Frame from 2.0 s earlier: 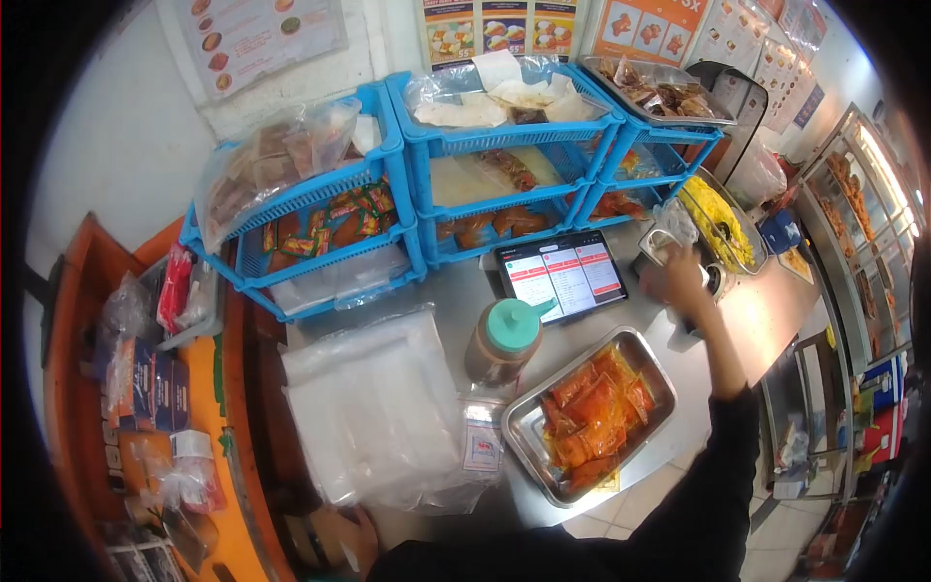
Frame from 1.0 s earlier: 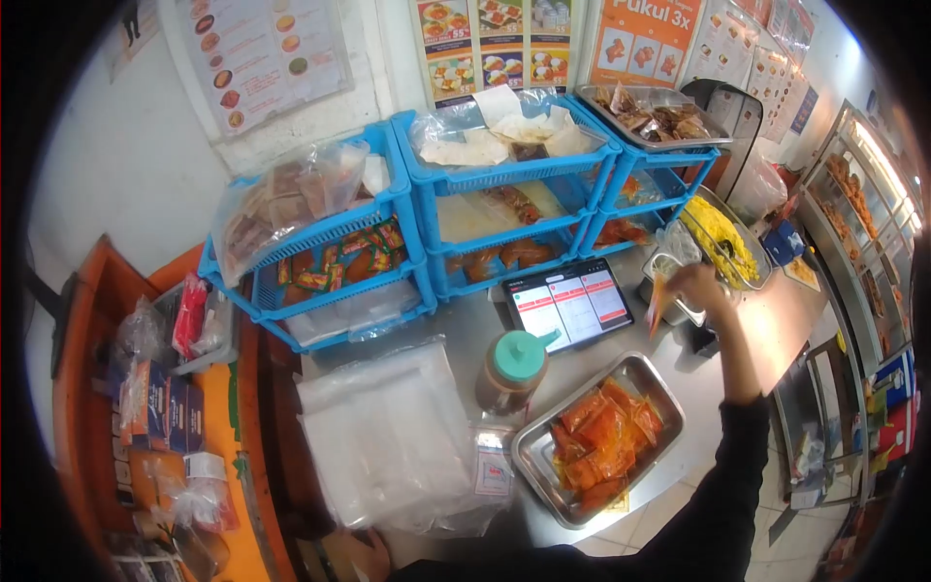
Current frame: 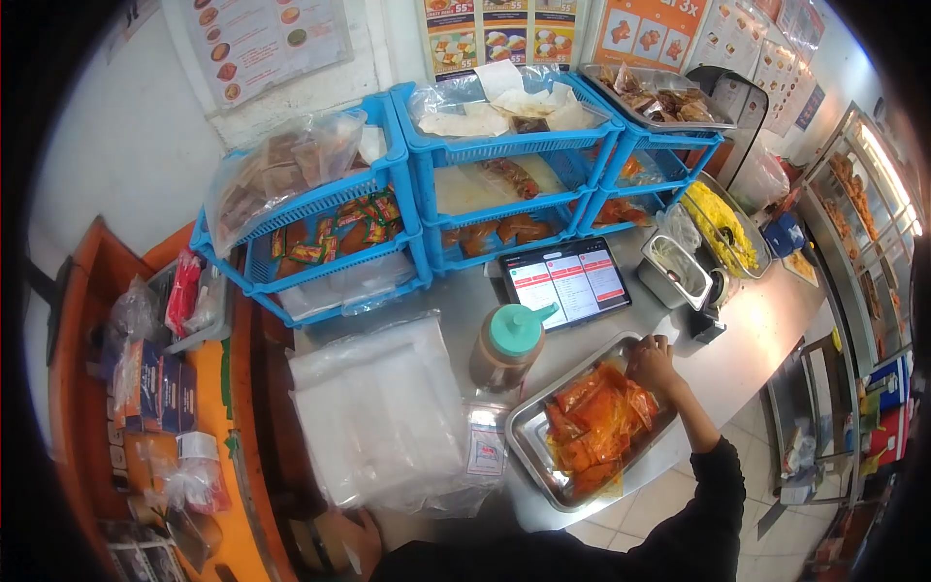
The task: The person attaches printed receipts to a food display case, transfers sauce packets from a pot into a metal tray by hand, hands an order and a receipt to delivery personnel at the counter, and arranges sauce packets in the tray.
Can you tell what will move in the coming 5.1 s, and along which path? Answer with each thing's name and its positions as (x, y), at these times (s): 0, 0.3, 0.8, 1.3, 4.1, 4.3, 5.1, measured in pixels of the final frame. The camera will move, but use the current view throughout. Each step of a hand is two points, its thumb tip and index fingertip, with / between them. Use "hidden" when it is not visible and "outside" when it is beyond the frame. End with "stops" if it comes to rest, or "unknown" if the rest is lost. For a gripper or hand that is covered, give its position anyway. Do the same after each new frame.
orange sauce packet: (628, 384) (647, 342) (631, 172) hidden hidden hidden hidden
right hand: (630, 370)/(630, 367) (666, 333)/(666, 325) (666, 187)/(665, 191) (610, 387)/(609, 380) unknown

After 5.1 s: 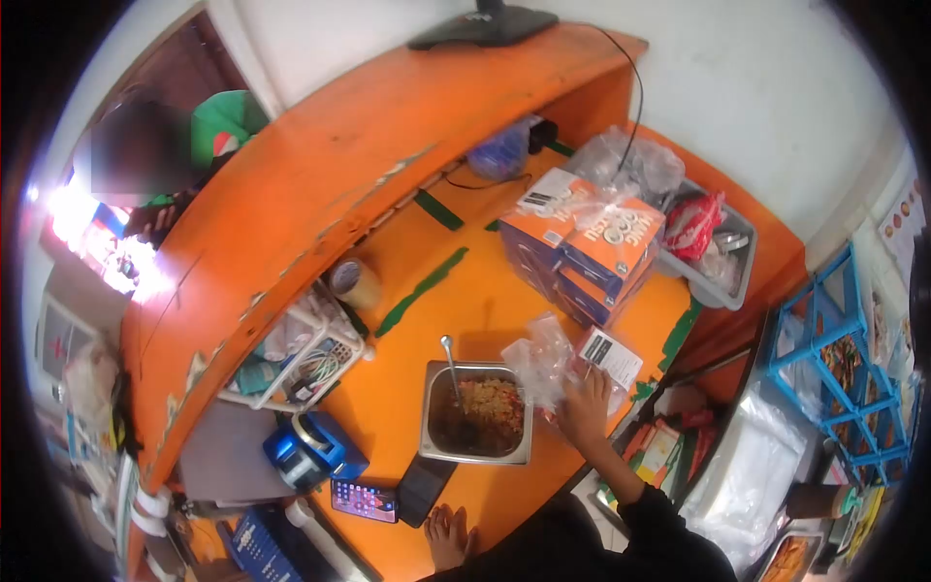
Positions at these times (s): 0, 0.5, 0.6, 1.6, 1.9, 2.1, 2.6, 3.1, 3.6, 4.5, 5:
clear plastic bag with boxed order and receipt: (567, 375) (570, 383) (585, 381) (190, 179) (130, 239) (86, 305) hidden hidden hidden hidden hidden
orange sauce packet: hidden hidden hidden hidden hidden hidden hidden outside (816, 580) hidden hidden
right hand: (561, 402)/(564, 374) (581, 384)/(578, 364) (599, 367)/(599, 346) (196, 94)/(203, 68) unknown

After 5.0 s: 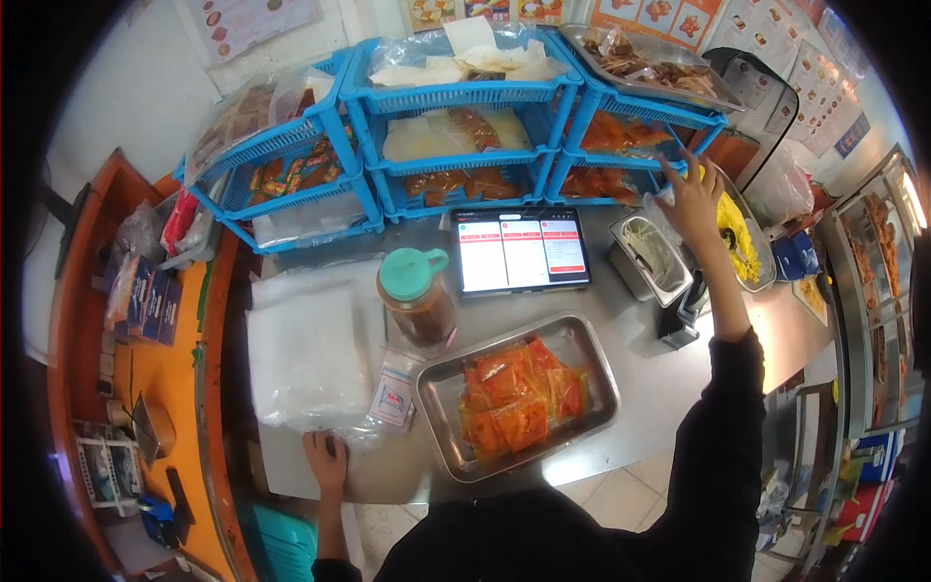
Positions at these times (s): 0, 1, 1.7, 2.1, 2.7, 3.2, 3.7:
orange sauce packet: hidden (548, 362) (549, 358) (612, 261) hidden hidden hidden
orange sauce packet: hidden hidden hidden (547, 368) (547, 366) (581, 306) (612, 174)
right hand: (660, 196)/(662, 166) (657, 186)/(655, 172) (561, 360)/(559, 353) (628, 241)/(636, 234) (561, 366)/(564, 362) (609, 287)/(612, 276) (635, 191)/(642, 178)

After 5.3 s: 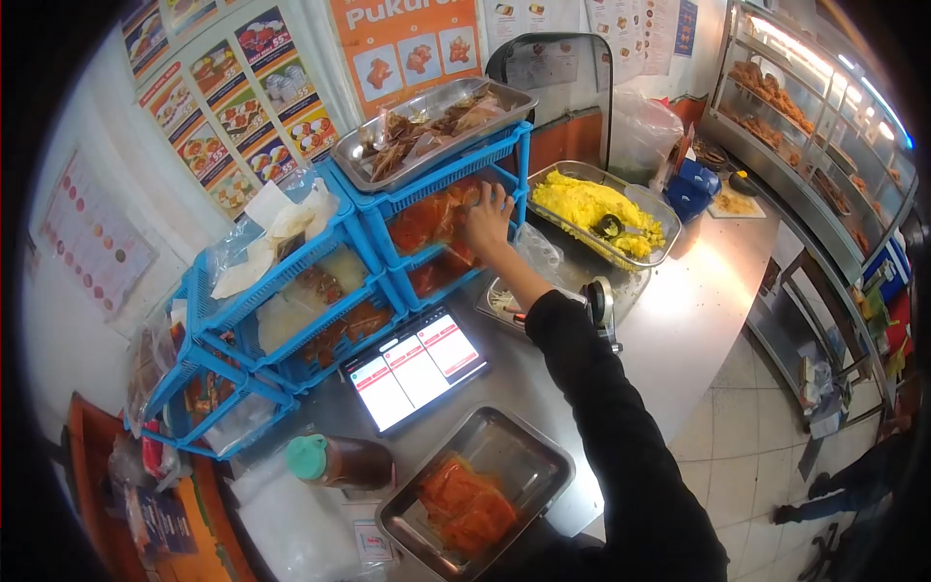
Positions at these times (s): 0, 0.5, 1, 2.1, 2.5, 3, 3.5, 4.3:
orange sauce packet: hidden hidden hidden hidden (441, 492) (451, 490) (454, 334) hidden

